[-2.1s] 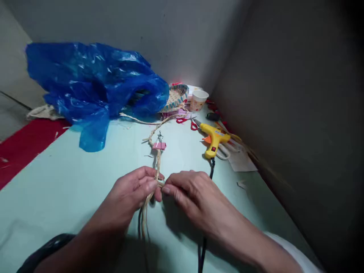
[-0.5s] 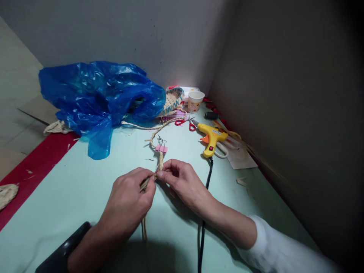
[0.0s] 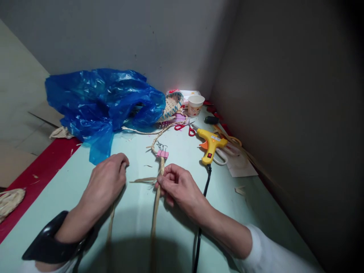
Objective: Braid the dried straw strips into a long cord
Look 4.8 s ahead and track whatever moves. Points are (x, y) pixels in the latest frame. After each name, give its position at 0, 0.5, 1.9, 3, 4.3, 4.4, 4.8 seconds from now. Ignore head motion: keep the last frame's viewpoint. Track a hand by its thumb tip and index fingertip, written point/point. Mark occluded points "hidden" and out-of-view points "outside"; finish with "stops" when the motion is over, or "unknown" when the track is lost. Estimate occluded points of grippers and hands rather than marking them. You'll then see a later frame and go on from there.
braided straw cord with pink clip: (162, 168) (154, 169) (154, 169) (147, 172) (149, 170) stops
left hand: (130, 165)/(133, 167) (161, 176)/(158, 174) (157, 177)/(154, 180) stops
right hand: (156, 177)/(163, 181) (155, 182)/(150, 188) (159, 186)/(160, 189) (132, 209)/(133, 206) (159, 177)/(164, 183) (161, 178)/(166, 190) (165, 176)/(163, 178)

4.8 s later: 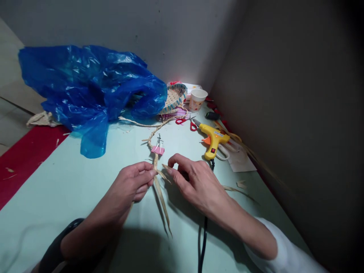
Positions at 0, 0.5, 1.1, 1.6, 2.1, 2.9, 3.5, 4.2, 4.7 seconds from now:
left hand: (160, 170)/(156, 174) (162, 172)/(158, 175) (160, 170)/(159, 175) (161, 174)/(158, 175) (161, 170)/(161, 171) (159, 168)/(155, 166) (157, 173)/(155, 185) (169, 197)/(165, 207) (166, 171)/(164, 178)
right hand: (171, 170)/(169, 172) (163, 174)/(166, 179) (165, 174)/(165, 180) (166, 176)/(166, 184) (157, 191)/(154, 189) (155, 170)/(156, 180) (163, 169)/(164, 178) (159, 169)/(162, 177) (165, 169)/(163, 179)

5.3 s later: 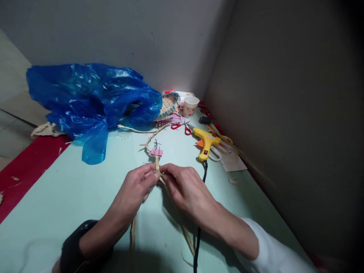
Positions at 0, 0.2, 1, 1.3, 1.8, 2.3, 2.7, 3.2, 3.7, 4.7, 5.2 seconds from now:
left hand: (162, 173)/(162, 176) (161, 176)/(159, 183) (160, 177)/(159, 169) (157, 178)/(155, 170) (153, 187)/(150, 202) (157, 198)/(160, 195) (156, 178)/(156, 179) (157, 179)/(155, 183) (158, 181)/(154, 189) (154, 184)/(152, 192) (157, 183)/(154, 194)
right hand: (168, 180)/(159, 178) (170, 184)/(167, 188) (159, 176)/(152, 174) (157, 179)/(159, 197) (163, 179)/(168, 194) (160, 181)/(164, 197) (161, 180)/(156, 193) (162, 186)/(158, 197) (164, 206)/(157, 206) (157, 184)/(158, 195) (161, 182)/(158, 189)

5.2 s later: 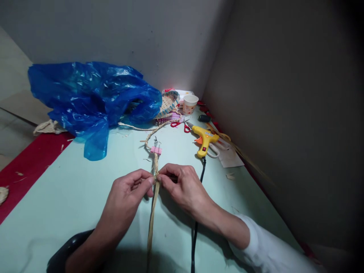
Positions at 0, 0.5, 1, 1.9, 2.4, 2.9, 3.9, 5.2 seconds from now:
long dried straw strip: (227, 137) (227, 137) (227, 137) (227, 137) (222, 131) (227, 126) (186, 212) (172, 187)
left hand: (156, 177)/(154, 187) (155, 191)/(161, 187) (157, 183)/(157, 180) unknown
right hand: (161, 176)/(158, 183) (159, 177)/(156, 188) (157, 177)/(153, 178) (159, 185)/(157, 171) (227, 138)/(225, 138) (234, 136)/(228, 134) (165, 183)/(163, 186) (163, 181)/(164, 184)

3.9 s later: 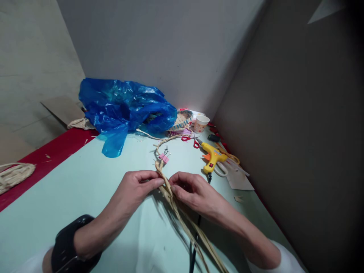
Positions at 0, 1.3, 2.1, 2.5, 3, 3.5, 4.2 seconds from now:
long dried straw strip: (191, 221) (178, 192) (176, 194) (169, 185) (236, 198) (191, 239) (191, 242)

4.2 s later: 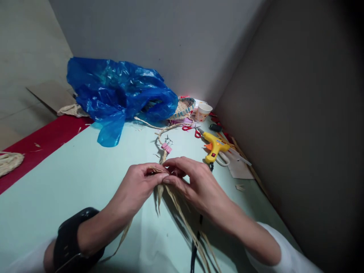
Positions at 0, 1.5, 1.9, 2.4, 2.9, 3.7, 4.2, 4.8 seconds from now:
left hand: (171, 174)/(170, 178) (167, 170)/(166, 159) (168, 169)/(166, 156) (167, 171)/(170, 163) (171, 172)/(171, 166) (169, 172)/(169, 168) stops
right hand: (166, 177)/(162, 170) (173, 180)/(174, 186) (180, 181)/(176, 184) (178, 175)/(179, 180) (173, 175)/(175, 181) (173, 176)/(172, 180) (179, 182)/(174, 182) (177, 175)/(175, 180)

